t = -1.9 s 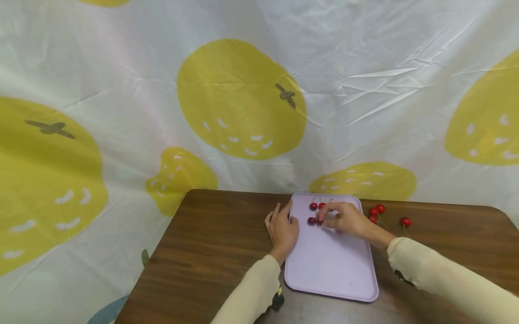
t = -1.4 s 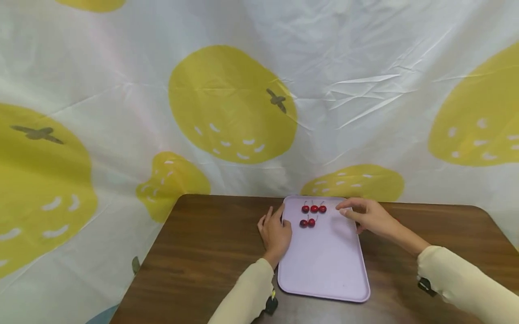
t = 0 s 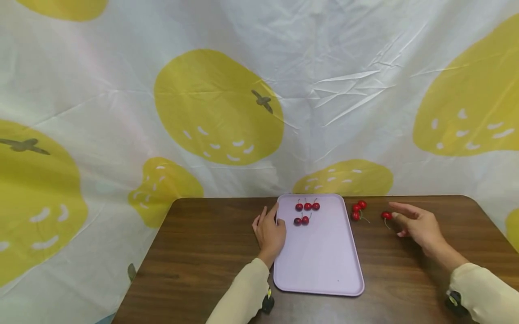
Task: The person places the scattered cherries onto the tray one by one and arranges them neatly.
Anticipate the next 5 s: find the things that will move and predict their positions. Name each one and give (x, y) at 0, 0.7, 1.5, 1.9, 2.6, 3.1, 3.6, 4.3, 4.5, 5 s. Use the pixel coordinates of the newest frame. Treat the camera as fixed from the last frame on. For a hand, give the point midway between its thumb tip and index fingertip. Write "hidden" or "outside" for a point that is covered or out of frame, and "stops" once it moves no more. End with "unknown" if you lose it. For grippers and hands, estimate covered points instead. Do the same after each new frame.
red cherry: (386, 216) (386, 216) (356, 210) (335, 213) (317, 221) stops
right hand: (383, 206) (379, 208) (351, 207) (332, 211) (314, 216) stops

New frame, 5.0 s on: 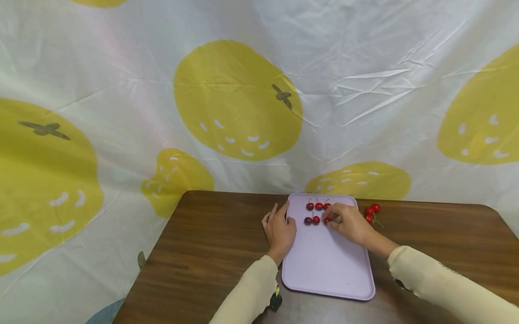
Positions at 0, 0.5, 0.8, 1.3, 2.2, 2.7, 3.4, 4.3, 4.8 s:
right hand: (326, 218) (326, 219) (326, 217) (336, 213) (364, 213) (361, 213) (361, 216) (365, 212) (365, 209)

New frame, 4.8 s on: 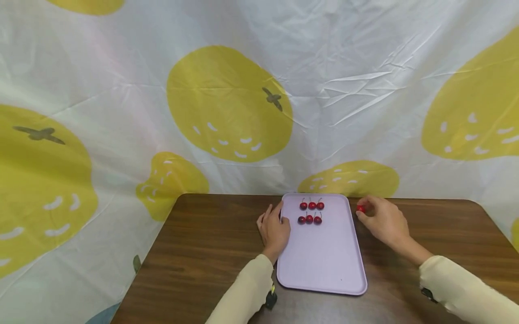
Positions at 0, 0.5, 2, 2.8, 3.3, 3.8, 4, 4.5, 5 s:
red cherry: (361, 208) (330, 219) (300, 234) stops
right hand: (355, 207) (328, 217) (299, 231) (311, 220) (356, 195) (359, 203) (357, 204) (354, 207) (353, 208)

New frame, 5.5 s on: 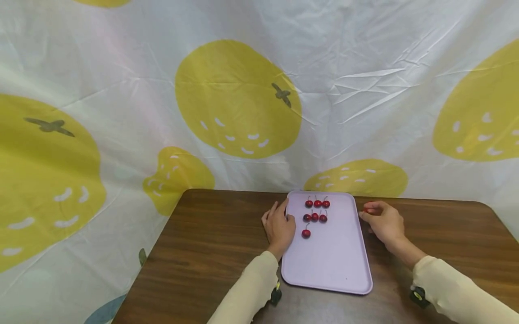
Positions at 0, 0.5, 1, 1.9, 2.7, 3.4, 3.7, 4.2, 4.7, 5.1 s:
red cherry: (369, 212) (338, 218) (319, 232) (315, 233) stops
red cherry: (372, 204) (372, 204) (372, 204) (372, 204) (372, 204) (372, 204) (371, 205) (369, 206) (368, 207) (358, 206)
right hand: (358, 207) (334, 213) (318, 227) (314, 228) (342, 211) (370, 198) (367, 198) (364, 200) (365, 202) (355, 202)

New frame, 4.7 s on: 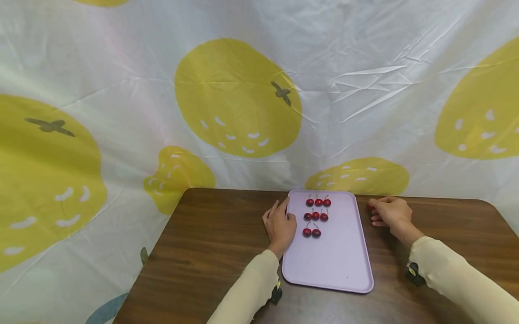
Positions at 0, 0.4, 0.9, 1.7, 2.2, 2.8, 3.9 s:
red cherry: (370, 206) (359, 205) (332, 224) (327, 233) stops
right hand: (366, 201) (356, 200) (332, 219) (326, 226) stops

